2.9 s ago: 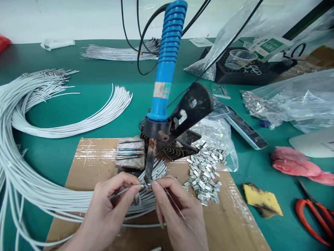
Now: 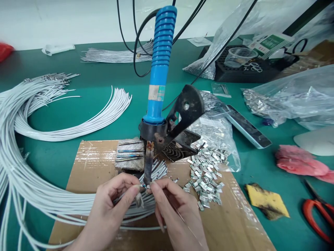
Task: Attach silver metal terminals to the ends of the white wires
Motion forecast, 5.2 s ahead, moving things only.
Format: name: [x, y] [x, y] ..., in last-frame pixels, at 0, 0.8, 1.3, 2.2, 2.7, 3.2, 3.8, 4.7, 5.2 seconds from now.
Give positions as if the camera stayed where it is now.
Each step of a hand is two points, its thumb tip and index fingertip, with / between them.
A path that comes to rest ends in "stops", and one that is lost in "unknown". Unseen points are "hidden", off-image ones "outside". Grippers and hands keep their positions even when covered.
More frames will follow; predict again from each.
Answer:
white wire: [124, 193] [124, 193] [123, 193] [122, 192] [126, 212] [155, 248] [127, 217] [131, 217] outside
thin solder wire: [183, 220] [178, 218] [181, 216] [183, 221] [232, 249] outside [197, 247] [200, 250] outside
silver metal terminal: [147, 188] [147, 188] [147, 188] [147, 185] [189, 198] [186, 211] [152, 212] [153, 210] outside
left hand: [139, 183]/[141, 190] [139, 184]/[140, 192] [140, 183]/[142, 191] [139, 183]/[140, 189] [142, 200]/[144, 209] [154, 243]/[163, 241] [149, 222]/[145, 217] [145, 218]/[140, 208] outside/[170, 250]
right hand: [151, 180]/[149, 199] [152, 182]/[149, 200] [152, 180]/[150, 198] [155, 180]/[151, 196] [191, 199]/[190, 209] [190, 208]/[190, 218] [159, 205]/[159, 218] [160, 202]/[161, 216] [177, 209]/[179, 220]

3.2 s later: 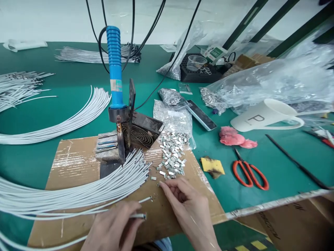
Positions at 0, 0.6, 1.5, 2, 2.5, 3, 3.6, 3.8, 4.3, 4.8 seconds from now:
white wire: [133, 216] [109, 196] [112, 197] [82, 228] [83, 226] outside outside outside [115, 209] [109, 202]
thin solder wire: [193, 220] [162, 203] [164, 205] [182, 218] [190, 208] [198, 197] [194, 200] [195, 204] [188, 205] [157, 200]
silver metal terminal: [159, 185] [130, 189] [131, 188] [150, 216] [146, 203] [145, 235] outside outside hidden hidden
left hand: [133, 213]/[139, 208] [127, 196]/[124, 194] [124, 194]/[121, 188] [135, 219]/[145, 213] [136, 205]/[143, 205] [130, 196]/[138, 186] outside outside [128, 199]/[126, 206] [123, 187]/[125, 202]
right hand: [161, 181]/[162, 190] [134, 181]/[136, 193] [136, 179]/[138, 191] [152, 184]/[154, 193] [195, 181]/[189, 202] [204, 185]/[179, 187] [199, 187]/[180, 192] [198, 188]/[178, 193] [199, 193]/[170, 203] [132, 188]/[127, 189]

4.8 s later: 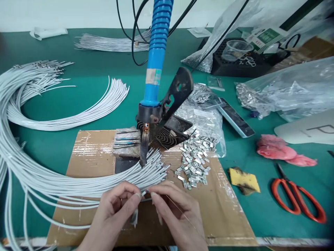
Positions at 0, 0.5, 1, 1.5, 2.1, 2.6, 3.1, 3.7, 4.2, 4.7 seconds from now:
white wire: [125, 201] [128, 206] [125, 210] [126, 208] [123, 212] [122, 214] [122, 202] [119, 201] [127, 201] [109, 187]
thin solder wire: [180, 211] [179, 218] [181, 218] [182, 216] [176, 216] [175, 214] [164, 224] hidden hidden hidden
left hand: [142, 190]/[141, 203] [147, 196]/[139, 211] [148, 203]/[139, 215] [140, 201]/[137, 216] [144, 200]/[132, 219] [142, 199]/[132, 221] [136, 187]/[134, 202] [142, 194]/[132, 200] [141, 193]/[133, 196] [122, 176]/[119, 180]
right hand: [151, 191]/[144, 191] [147, 199]/[143, 197] [147, 201]/[143, 200] [146, 203]/[143, 208] [148, 202]/[140, 215] [147, 203]/[144, 216] [139, 194]/[134, 196] [148, 186]/[144, 206] [176, 188]/[171, 198] unknown

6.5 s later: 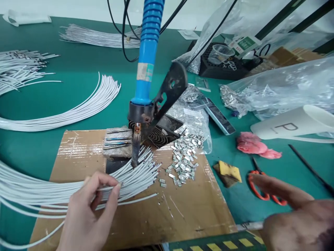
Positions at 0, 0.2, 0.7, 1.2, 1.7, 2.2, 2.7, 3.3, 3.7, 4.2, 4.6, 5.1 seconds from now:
white wire: [104, 189] [112, 192] [115, 196] [115, 197] [115, 200] [115, 201] [115, 201] [114, 202] [114, 201] [113, 197] [113, 193] [110, 184]
thin solder wire: [175, 206] [184, 207] [209, 211] [196, 208] [182, 204] [172, 216] [169, 215] [169, 207] [168, 207] [165, 206] [167, 213] [163, 203]
silver metal terminal: [163, 185] [163, 185] [163, 185] [162, 182] [155, 188] [137, 198] [136, 198] [136, 195] [134, 194] [133, 190] [134, 184] [133, 174]
left hand: [116, 183]/[114, 189] [117, 186]/[120, 189] [129, 187]/[127, 195] [129, 190]/[127, 195] [127, 192]/[127, 199] [126, 193]/[126, 202] [128, 194]/[127, 201] [127, 192]/[126, 200] [132, 194]/[127, 203] [128, 189]/[126, 198] [128, 184]/[126, 192] [126, 174]/[123, 182]
right hand: [293, 197]/[251, 175] [200, 181]/[192, 182] [174, 173]/[173, 177] [166, 185]/[162, 182] [157, 186]/[154, 188] [139, 195]/[135, 197] [139, 195]/[134, 196] [139, 188]/[138, 197] [136, 188]/[135, 197] [136, 185]/[134, 193] [150, 181]/[138, 176] [155, 178]/[154, 198]

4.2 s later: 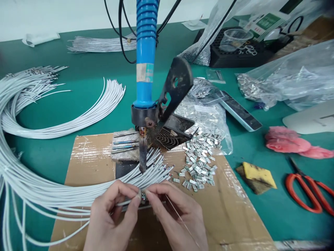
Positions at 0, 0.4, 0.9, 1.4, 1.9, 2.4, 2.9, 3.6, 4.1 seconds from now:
white wire: [124, 203] [123, 198] [120, 189] [122, 183] stops
thin solder wire: [180, 218] [183, 227] [178, 215] [174, 205] [176, 206] [177, 206] [177, 206] [178, 207] [177, 209]
silver metal terminal: [144, 197] [144, 190] [143, 179] [144, 174] stops
left hand: [138, 195]/[136, 205] [138, 190]/[136, 198] [135, 179]/[132, 187] [137, 174]/[135, 181] [138, 172]/[135, 180] [135, 173]/[135, 181] stops
right hand: [147, 191]/[145, 199] [161, 187]/[148, 181] [167, 184]/[167, 205] [157, 184]/[160, 199] stops

